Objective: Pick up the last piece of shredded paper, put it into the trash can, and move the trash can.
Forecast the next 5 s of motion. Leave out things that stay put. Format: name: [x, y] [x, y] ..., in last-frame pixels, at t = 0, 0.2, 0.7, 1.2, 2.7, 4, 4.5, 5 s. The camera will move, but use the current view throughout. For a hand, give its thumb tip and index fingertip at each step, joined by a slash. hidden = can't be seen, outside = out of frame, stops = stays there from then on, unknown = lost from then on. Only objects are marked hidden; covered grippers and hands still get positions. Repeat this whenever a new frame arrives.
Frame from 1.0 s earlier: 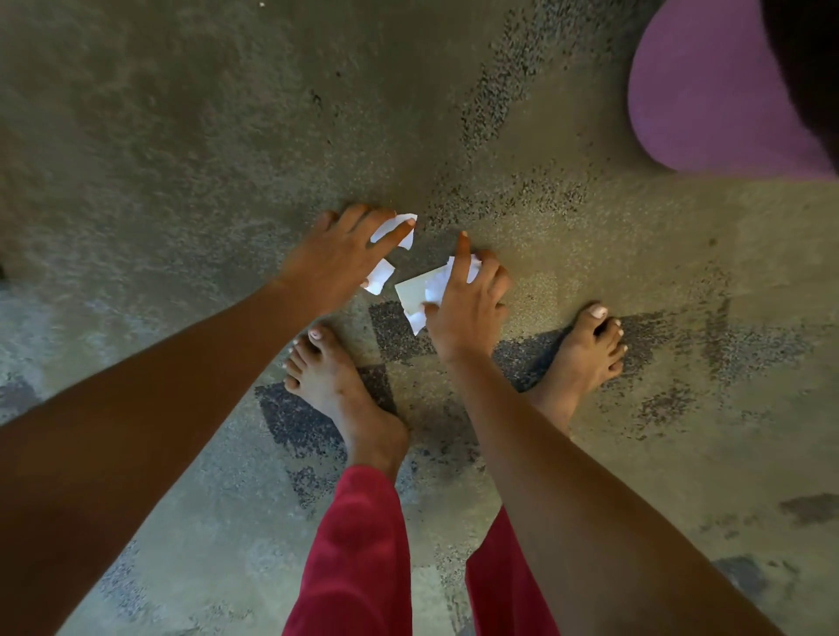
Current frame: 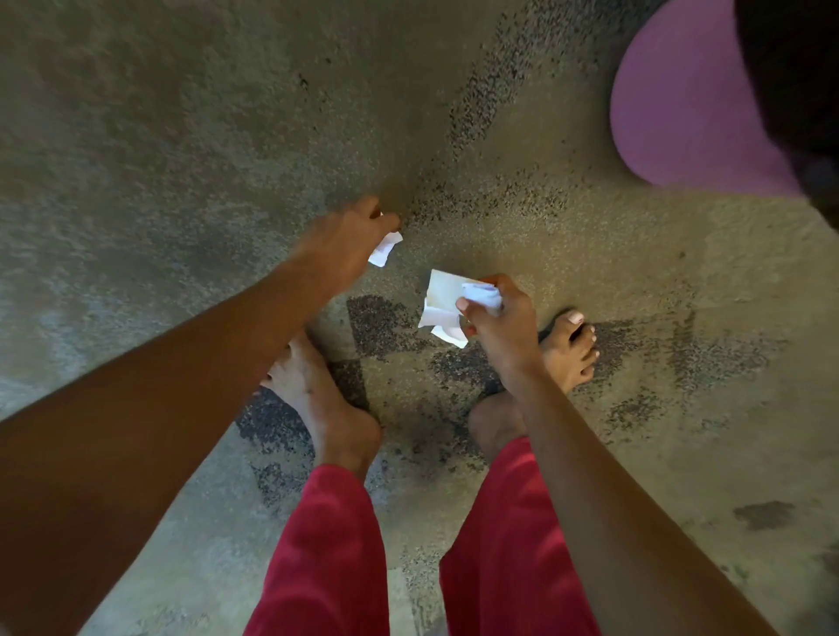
small white paper scraps: [385, 248] [394, 241] [360, 235] [422, 243] hidden hidden hidden hidden
bunch of larger white paper scraps: [454, 304] [448, 347] [436, 347] [467, 309] hidden hidden hidden hidden
purple trash can with black liner: [734, 94] [734, 94] [734, 94] [734, 94] [734, 94] outside hidden hidden
left hand: [347, 250]/[385, 219] [368, 240]/[388, 223] [362, 238]/[363, 231] [426, 243]/[428, 242] outside unknown
right hand: [463, 303]/[471, 290] [457, 354]/[467, 333] [453, 350]/[455, 330] [472, 316]/[482, 303] outside unknown

